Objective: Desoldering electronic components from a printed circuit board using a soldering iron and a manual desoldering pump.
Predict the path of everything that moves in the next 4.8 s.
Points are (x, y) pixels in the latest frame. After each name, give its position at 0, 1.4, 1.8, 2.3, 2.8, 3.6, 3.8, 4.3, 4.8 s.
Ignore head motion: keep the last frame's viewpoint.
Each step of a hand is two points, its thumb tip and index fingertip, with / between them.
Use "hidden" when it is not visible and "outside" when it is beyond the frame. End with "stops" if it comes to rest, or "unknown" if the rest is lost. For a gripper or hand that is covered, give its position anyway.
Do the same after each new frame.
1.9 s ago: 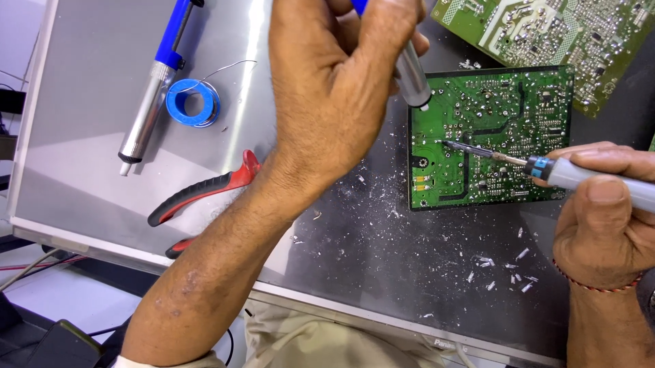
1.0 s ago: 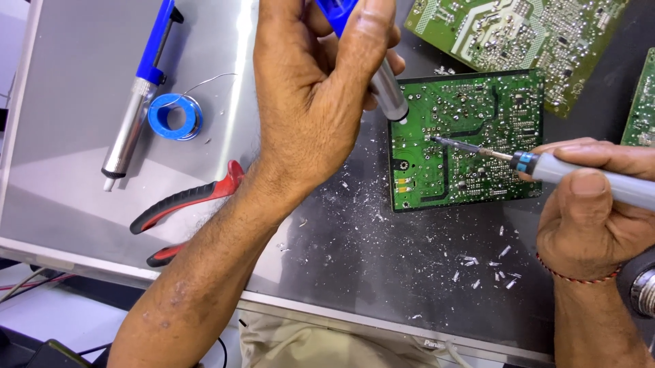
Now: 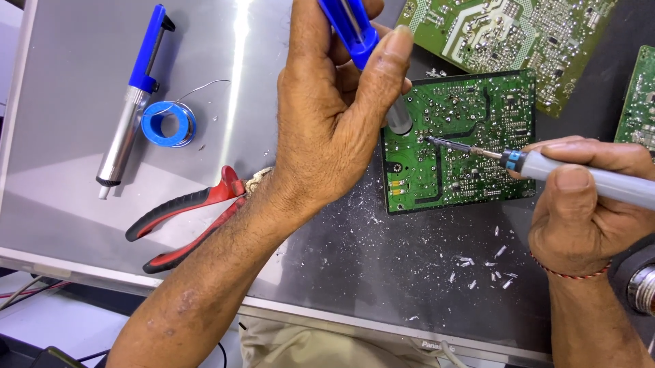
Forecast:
blue and silver desoldering pump: (368, 59) (339, 28) (324, 38) (361, 30) (376, 41) (378, 51) (382, 56) (382, 58) (352, 42)
left hand: (400, 44)/outside outside unknown
right hand: (573, 174)/(566, 159) (560, 170)/(557, 152) (560, 166)/(549, 148) (564, 170)/(551, 151) (564, 181)/(558, 161) (572, 181)/(560, 165) (574, 179)/(561, 163) (579, 176)/(562, 160) (584, 183)/(566, 166)

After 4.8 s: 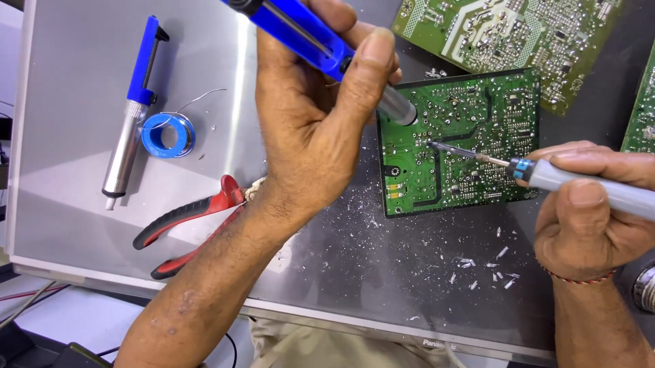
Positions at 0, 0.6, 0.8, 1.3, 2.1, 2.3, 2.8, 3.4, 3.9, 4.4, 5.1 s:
blue and silver desoldering pump: (334, 61) (348, 70) (351, 70) (348, 65) (418, 33) (369, 46) (364, 50) (362, 57) (373, 65) stops
grey soldering iron: (542, 174) (548, 170) (552, 168) (571, 163) (567, 165) (553, 165) (555, 156) (572, 149) (562, 152) (557, 151) (553, 158)
left hand: (379, 49)/(344, 24) (394, 57)/(365, 33) (396, 59)/(366, 36) (393, 55)/(364, 28) (468, 16)/outside (420, 28)/outside (407, 35)/(379, 5) (407, 49)/(379, 15) (417, 56)/(392, 23) stops
right hand: (584, 188)/(568, 167) (592, 183)/(575, 164) (599, 178)/(579, 166) (622, 177)/(600, 157) (609, 175)/(593, 159) (596, 174)/(583, 159) (594, 169)/(588, 147) (617, 157)/(605, 141) (608, 154)/(591, 142) (600, 153)/(590, 142) (589, 167)/(587, 152)

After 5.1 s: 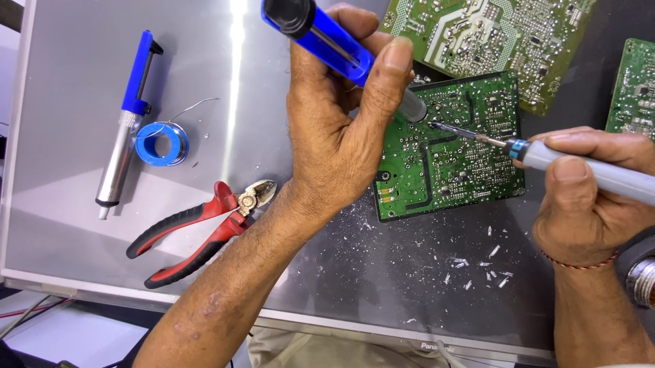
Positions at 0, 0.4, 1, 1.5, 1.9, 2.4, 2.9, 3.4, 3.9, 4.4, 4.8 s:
blue and silver desoldering pump: (356, 66) (361, 68) (360, 66) (359, 64) (351, 59) (331, 45) (285, 61) (344, 70) (361, 102) (359, 106) (361, 108)
grey soldering iron: (535, 154) (536, 155) (537, 155) (535, 154) (535, 155) (534, 155) (536, 155) (547, 137) (566, 130) (535, 160) (524, 155)
dark green circuit board with black border: (447, 146) (447, 146) (447, 146) (447, 146) (447, 146) (447, 146) (447, 146) (447, 146) (445, 151) (447, 178) (448, 178)
left hand: (399, 57)/(370, 28) (403, 59)/(375, 28) (403, 57)/(374, 28) (402, 55)/(371, 26) (391, 47)/(355, 15) (367, 26)/outside outside/(302, 20) (372, 70)/(361, 49) (359, 117)/(380, 97) (381, 114)/(378, 119) (377, 122)/(379, 108)
right hand: (569, 161)/(567, 147) (574, 161)/(569, 149) (571, 162)/(564, 147) (572, 161)/(562, 148) (570, 162)/(562, 143) (568, 162)/(562, 145) (568, 161)/(563, 146) (589, 146)/(573, 127) (603, 147)/(592, 119) (567, 162)/(561, 144) (553, 156)/(546, 141)

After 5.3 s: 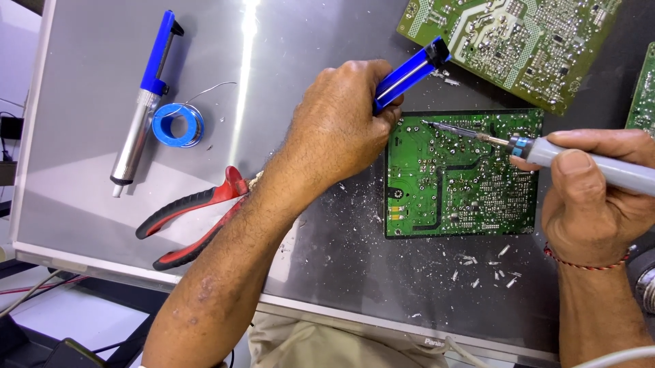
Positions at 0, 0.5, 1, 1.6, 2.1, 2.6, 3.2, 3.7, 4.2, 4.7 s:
blue and silver desoldering pump: (379, 98) (378, 100) (379, 99) (379, 100) (380, 100) (380, 99) (379, 100) (382, 99) (370, 59) (434, 19)
left hand: (390, 111)/(395, 107) (387, 112)/(393, 116) (385, 113)/(394, 116) (388, 112)/(392, 114) (389, 112)/(392, 113) (390, 113)/(394, 113) (390, 114)/(394, 114) (387, 113)/(392, 113) (439, 64)/(397, 21) outside/(463, 0)

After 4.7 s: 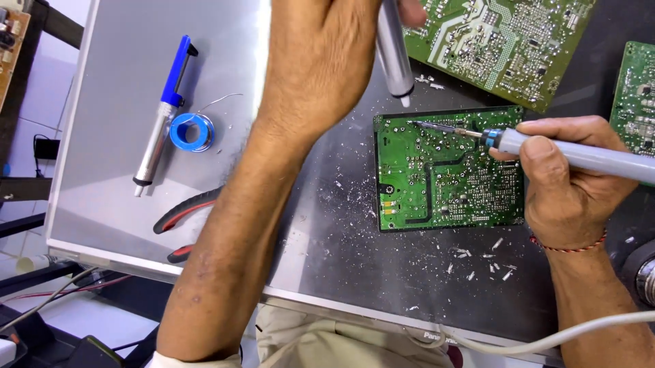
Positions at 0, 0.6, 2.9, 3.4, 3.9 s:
blue and silver desoldering pump: (387, 26) (347, 24) hidden (361, 49) (363, 52)
grey soldering iron: (512, 142) (514, 146) (511, 148) (498, 161) (498, 162)
left hand: outside/(411, 10) outside unknown
right hand: (533, 138)/(533, 131) (530, 139)/(529, 131) (539, 153)/(537, 137) (511, 173)/(521, 155) (511, 173)/(522, 155)

